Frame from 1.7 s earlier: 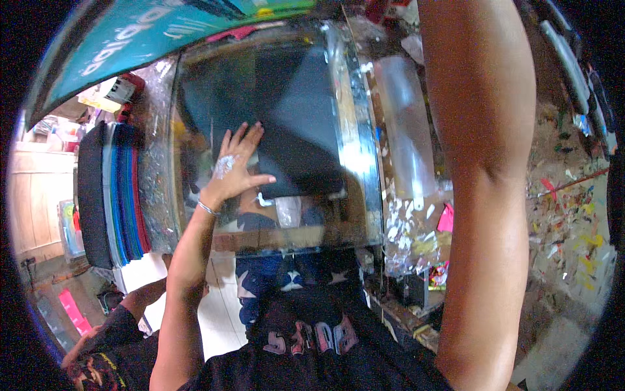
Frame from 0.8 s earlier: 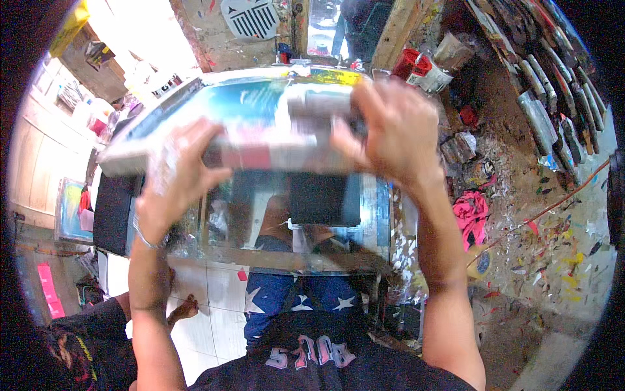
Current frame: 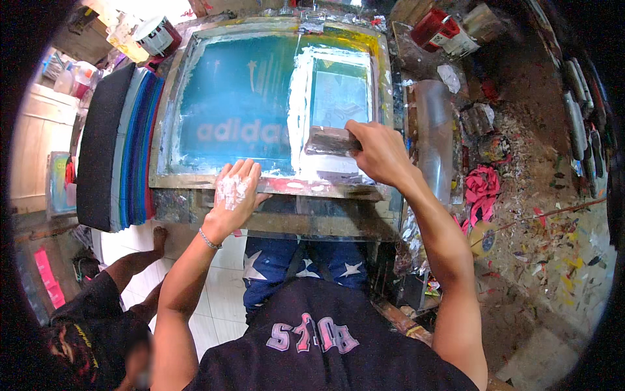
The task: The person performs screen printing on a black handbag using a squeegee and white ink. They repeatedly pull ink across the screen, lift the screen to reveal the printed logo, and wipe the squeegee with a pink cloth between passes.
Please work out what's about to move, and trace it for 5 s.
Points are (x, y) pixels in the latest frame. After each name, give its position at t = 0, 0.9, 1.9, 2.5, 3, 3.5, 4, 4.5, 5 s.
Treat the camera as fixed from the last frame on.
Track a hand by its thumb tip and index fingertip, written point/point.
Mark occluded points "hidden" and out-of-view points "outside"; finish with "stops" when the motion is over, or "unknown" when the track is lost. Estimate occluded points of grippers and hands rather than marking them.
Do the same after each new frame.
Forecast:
wooden-handled squeegee: (337, 142) (340, 87) (336, 159) (345, 73) (325, 46) (329, 152) (335, 154) (336, 47) (342, 133)
right hand: (357, 148)/(354, 136) (354, 96)/(351, 89) (352, 159)/(349, 152) (360, 81)/(358, 69) (334, 55)/(332, 40) (341, 152)/(335, 142) (351, 155)/(346, 144) (347, 52)/(348, 42) (353, 138)/(353, 130)

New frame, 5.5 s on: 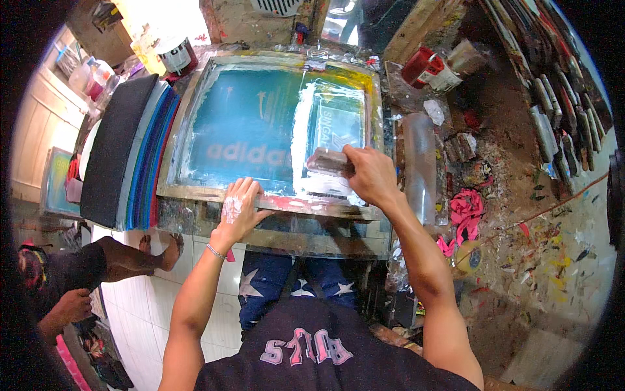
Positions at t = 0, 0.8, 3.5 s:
wooden-handled squeegee: (337, 161) (333, 128) hidden
left hand: (268, 212)/(259, 195) (265, 218)/(256, 199) (314, 192)/(314, 187)
right hand: (350, 168)/(347, 160) (341, 136)/(340, 129) unknown

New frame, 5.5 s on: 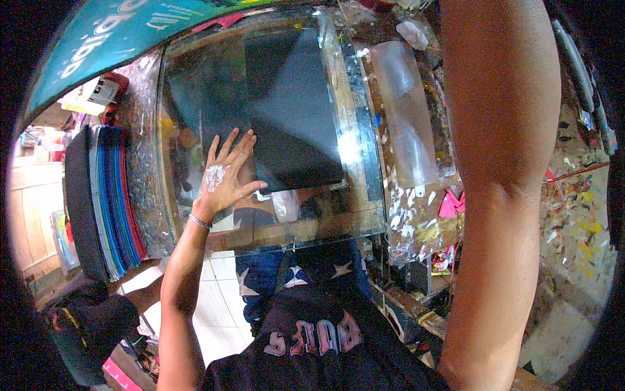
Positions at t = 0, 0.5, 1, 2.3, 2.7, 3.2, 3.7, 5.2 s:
wooden screen printing frame with teal mesh: hidden hidden (164, 3) (219, 119) stops
wooden-handled squeegee: hidden hidden hidden (288, 133) (289, 165) (275, 62) (268, 31) (267, 31)
left hand: (264, 185)/(252, 136) (265, 187)/(252, 137) (266, 184)/(254, 137) (233, 212)/(223, 194) (235, 213)/(223, 198) (234, 218)/(223, 203) (235, 221)/(223, 207) (239, 224)/(224, 206)

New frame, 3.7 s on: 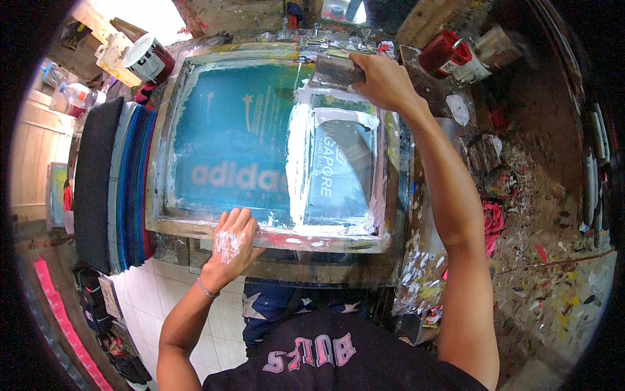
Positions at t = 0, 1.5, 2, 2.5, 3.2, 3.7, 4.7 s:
wooden-handled squeegee: (340, 70) (336, 69) (344, 89) (346, 186) (339, 197) (334, 212) (334, 143)
left hand: (259, 248)/(252, 232) (260, 251)/(253, 232) (259, 249)/(251, 231) (262, 240)/(253, 223) (265, 236)/(253, 221) (262, 237)/(252, 221) (259, 243)/(252, 226)
right hand: (355, 85)/(354, 69) (351, 78)/(344, 63) (357, 97)/(356, 83) (359, 191)/(360, 183) (357, 200)/(356, 192) (357, 216)/(355, 209) (352, 146)/(348, 137)

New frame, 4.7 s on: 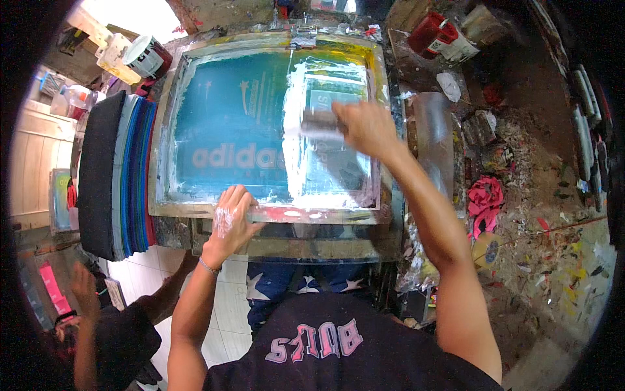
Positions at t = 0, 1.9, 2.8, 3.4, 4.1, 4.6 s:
wooden-handled squeegee: (328, 121) (336, 169) (329, 90) (335, 113) (334, 165) (341, 154)
right hand: (345, 123)/(341, 115) (354, 172)/(349, 165) (341, 97)/(338, 87) (353, 113)/(350, 108) (355, 170)/(349, 161) (361, 165)/(355, 151)

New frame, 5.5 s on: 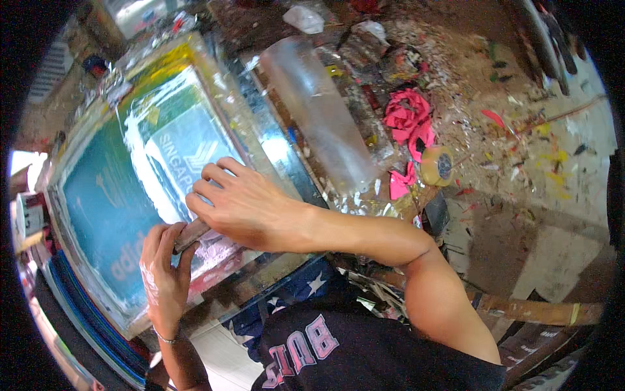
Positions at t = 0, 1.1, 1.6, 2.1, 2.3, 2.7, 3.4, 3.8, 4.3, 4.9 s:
wooden-handled squeegee: (200, 227) (206, 208) (215, 210) (207, 200) (205, 199) (209, 198) (212, 204) (213, 204) (217, 201) (227, 194)
small pink cloth: (402, 182) (399, 187) (392, 213) (206, 263) (195, 269) (196, 278) (221, 263) (230, 254) (237, 259) (56, 317)
left hand: (193, 247)/(182, 224) (188, 239)/(176, 222) (197, 237)/(187, 218) (193, 226)/(180, 206) (193, 224)/(179, 203) (194, 222)/(182, 202) (197, 227)/(183, 211) (197, 229)/(185, 211) (197, 229)/(186, 211) (199, 212)/(198, 201)
right hand: (221, 218)/(204, 201) (392, 164)/(395, 153) (404, 187)/(404, 181) (273, 230)/(256, 226) (247, 233)/(234, 230) (227, 259)/(214, 258) (262, 236)/(241, 237) (282, 227)/(256, 226) (297, 188)/(288, 176) (106, 146)/(98, 132)

